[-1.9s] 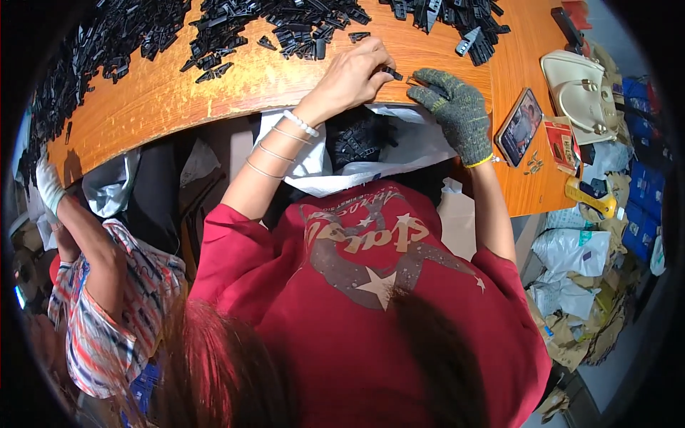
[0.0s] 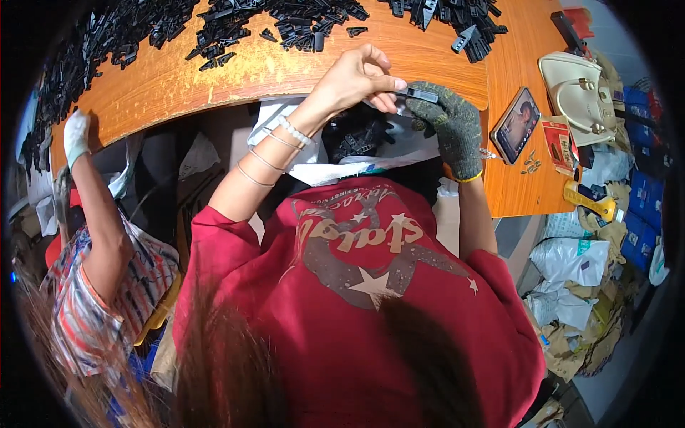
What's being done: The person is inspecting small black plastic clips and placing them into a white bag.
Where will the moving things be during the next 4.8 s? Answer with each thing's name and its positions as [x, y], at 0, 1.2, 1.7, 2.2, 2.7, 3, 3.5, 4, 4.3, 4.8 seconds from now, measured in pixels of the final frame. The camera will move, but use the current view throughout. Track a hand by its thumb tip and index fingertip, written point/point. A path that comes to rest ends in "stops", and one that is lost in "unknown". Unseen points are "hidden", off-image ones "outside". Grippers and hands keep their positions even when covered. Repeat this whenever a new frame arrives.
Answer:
small black plastic clip insert: [356, 31] [365, 30] [403, 68] [406, 70] [403, 69] [404, 70] [403, 68] [400, 79] [409, 90] hidden
long black plastic clip body: hidden [442, 69] [433, 73] [429, 81] [427, 80] [424, 79] [418, 79] [432, 92] [434, 94] hidden
left hand: [406, 81]/[389, 68] [374, 48]/[373, 37] [399, 70]/[397, 62] [400, 74]/[396, 64] [400, 75]/[400, 63] [401, 75]/[400, 64] [407, 78]/[404, 68] [403, 85]/[401, 82] [406, 83]/[405, 82] [430, 51]/[407, 48]
right hand: [418, 113]/[410, 91] [434, 106]/[435, 87] [427, 103]/[424, 82] [432, 102]/[424, 82] [433, 100]/[421, 84] [425, 91]/[419, 76] [417, 88]/[422, 74] [430, 102]/[426, 86] [441, 105]/[436, 88] [432, 119]/[420, 109]

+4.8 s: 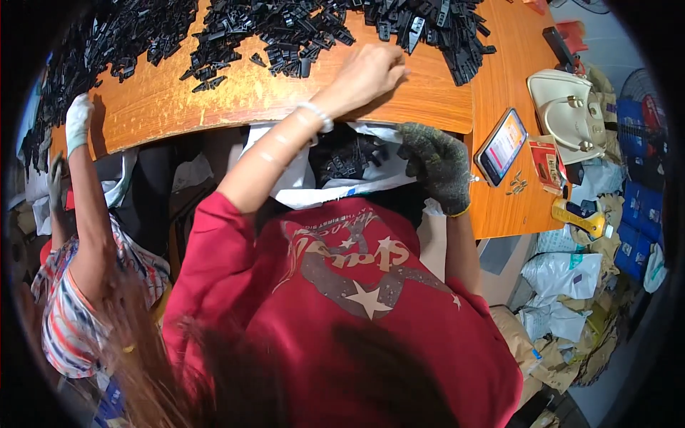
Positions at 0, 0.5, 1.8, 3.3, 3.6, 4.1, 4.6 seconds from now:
long black plastic clip body: hidden [412, 88] [408, 102] [421, 133] [416, 134] hidden hidden
small black plastic clip insert: hidden hidden [380, 96] [399, 127] [397, 130] hidden hidden
left hand: [413, 73]/[391, 69] [403, 85]/[392, 82] [373, 97]/[373, 87] [399, 118]/[400, 117] [399, 124]/[389, 124] [482, 128]/[498, 130] [378, 44]/[373, 38]
right hand: [413, 142]/[402, 132] [415, 102]/[420, 75] [399, 118]/[397, 100] [419, 138]/[411, 120] [415, 142]/[406, 125] [395, 168]/[392, 167] [412, 147]/[406, 132]

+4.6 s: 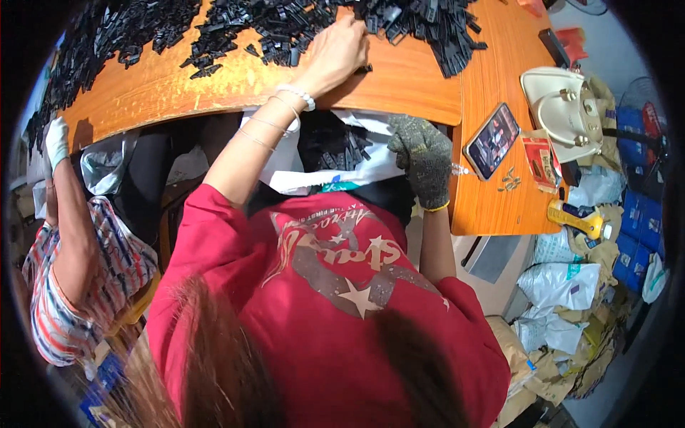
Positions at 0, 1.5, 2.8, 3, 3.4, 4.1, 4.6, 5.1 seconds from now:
long black plastic clip body: hidden [415, 84] [409, 83] [406, 85] [401, 87] [395, 85] stops
left hand: [370, 40]/[366, 35] [359, 61]/[360, 54] [363, 83]/[360, 78] [362, 81]/[359, 75] [361, 81]/[357, 75] [368, 85]/[363, 76] [370, 86]/[368, 77] [372, 87]/[370, 77]
right hand: [401, 139]/[394, 123] [410, 105]/[408, 85] [407, 105]/[402, 89] [406, 106]/[402, 89] [401, 105]/[400, 87] [402, 111]/[396, 90] [395, 100]/[400, 88] [395, 98]/[391, 86]

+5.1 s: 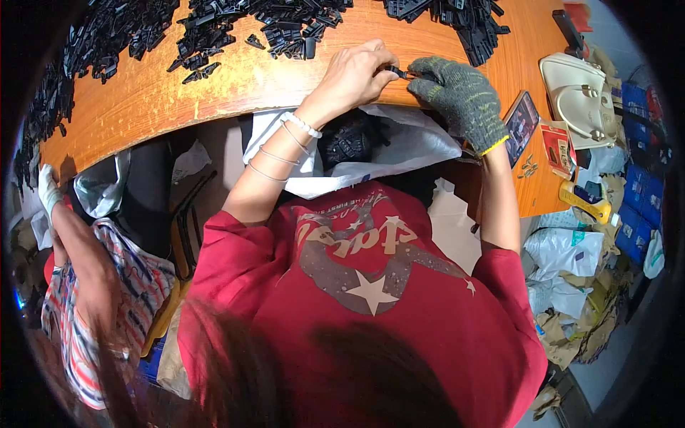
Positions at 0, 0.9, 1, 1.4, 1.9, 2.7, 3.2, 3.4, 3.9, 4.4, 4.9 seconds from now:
long black plastic clip body: [418, 76] [427, 83] [428, 84] [433, 88] hidden hidden hidden hidden hidden hidden hidden
long black plastic clip body: hidden hidden hidden hidden hidden [408, 74] [419, 79] [431, 81] [433, 86] [417, 83] [407, 81]
small black plastic clip insert: hidden hidden hidden hidden hidden hidden [389, 34] [400, 52] [398, 79] stops
left hand: [395, 75]/[392, 63] [391, 81]/[393, 72] [391, 80]/[391, 71] [389, 77]/[386, 78] [412, 77]/[395, 76] [378, 43]/[375, 37] [383, 31]/[380, 22] [401, 61]/[394, 48] [397, 82]/[393, 71] [397, 84]/[395, 71] [394, 86]/[394, 77]
right hand: [421, 88]/[416, 74] [391, 97]/[411, 76] [395, 93]/[415, 72] [428, 103]/[418, 87] [416, 128]/[409, 107] [415, 93]/[410, 75] [414, 94]/[423, 74] [425, 89]/[426, 78] [422, 105]/[418, 89] [416, 94]/[416, 80] [398, 101]/[413, 84]

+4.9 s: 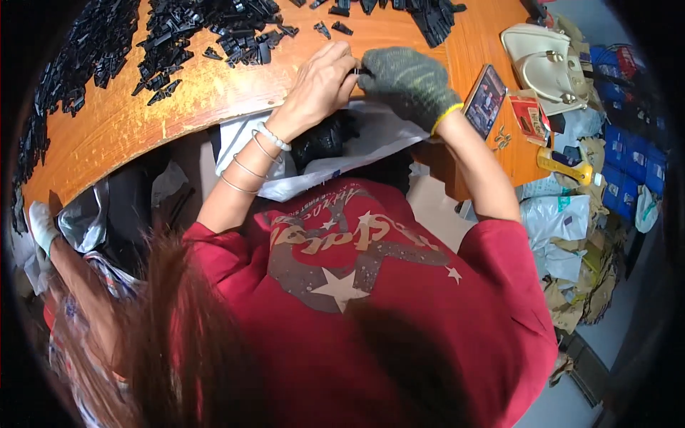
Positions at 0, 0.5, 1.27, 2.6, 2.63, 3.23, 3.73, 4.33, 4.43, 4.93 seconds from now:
long black plastic clip body: [366, 72] [383, 91] hidden hidden hidden hidden hidden hidden hidden hidden
small black plastic clip insert: [356, 71] [347, 90] hidden hidden hidden hidden hidden hidden hidden hidden
small black plastic clip insert: [341, 28] [341, 28] hidden [364, 68] [369, 72] [367, 69] [366, 70] [352, 76] [354, 84] hidden
long black plastic clip body: hidden hidden hidden [385, 64] [390, 63] [403, 77] [377, 74] [392, 82] [396, 87] hidden
left hand: [354, 79]/[352, 69] [349, 92]/[345, 92] [372, 43]/[345, 44] [356, 63]/[355, 54] [359, 69]/[358, 59] [365, 73]/[361, 62] [366, 75]/[363, 63] [351, 75]/[353, 72] [349, 75]/[355, 77] [369, 82]/[344, 86]
right hand: [359, 92]/[372, 73] [382, 110]/[376, 91] [389, 125]/[379, 117] [391, 87]/[386, 73] [392, 86]/[387, 72] [400, 95]/[391, 80] [384, 77]/[383, 68] [395, 93]/[388, 75] [397, 96]/[388, 79] [381, 116]/[369, 99]

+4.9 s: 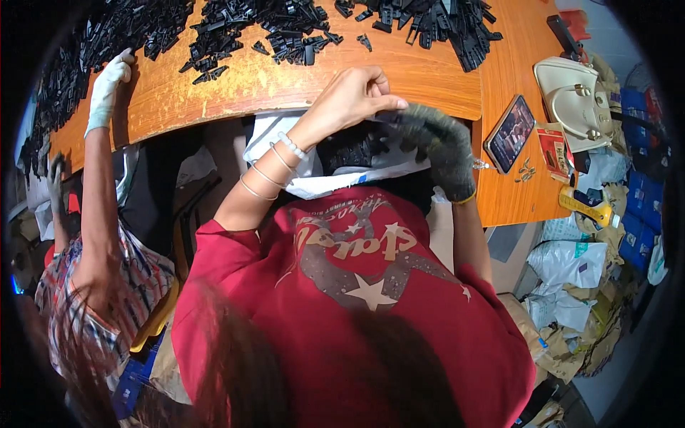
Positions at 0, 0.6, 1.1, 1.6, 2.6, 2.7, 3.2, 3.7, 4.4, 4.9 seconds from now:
small black plastic clip insert: [365, 42] [365, 42] [365, 42] [376, 56] [396, 82] [397, 82] [390, 76] [389, 77] stops
long black plastic clip body: hidden [401, 37] [409, 92] [416, 87] [409, 86] [411, 86] hidden hidden hidden hidden
left hand: [401, 98]/[378, 99] [396, 42]/[375, 44] [396, 98]/[385, 110] [371, 50]/[371, 40] [396, 84]/[395, 74] [395, 83]/[395, 75] [389, 83]/[389, 74] [385, 86]/[385, 78] stops
right hand: [409, 131]/[400, 114] [420, 127]/[403, 123] [418, 112]/[423, 85] [414, 104]/[418, 84] [412, 94]/[416, 85] [411, 91]/[421, 86] [401, 94]/[412, 91] [401, 94]/[411, 81] [399, 97]/[409, 78] [389, 96]/[403, 79]

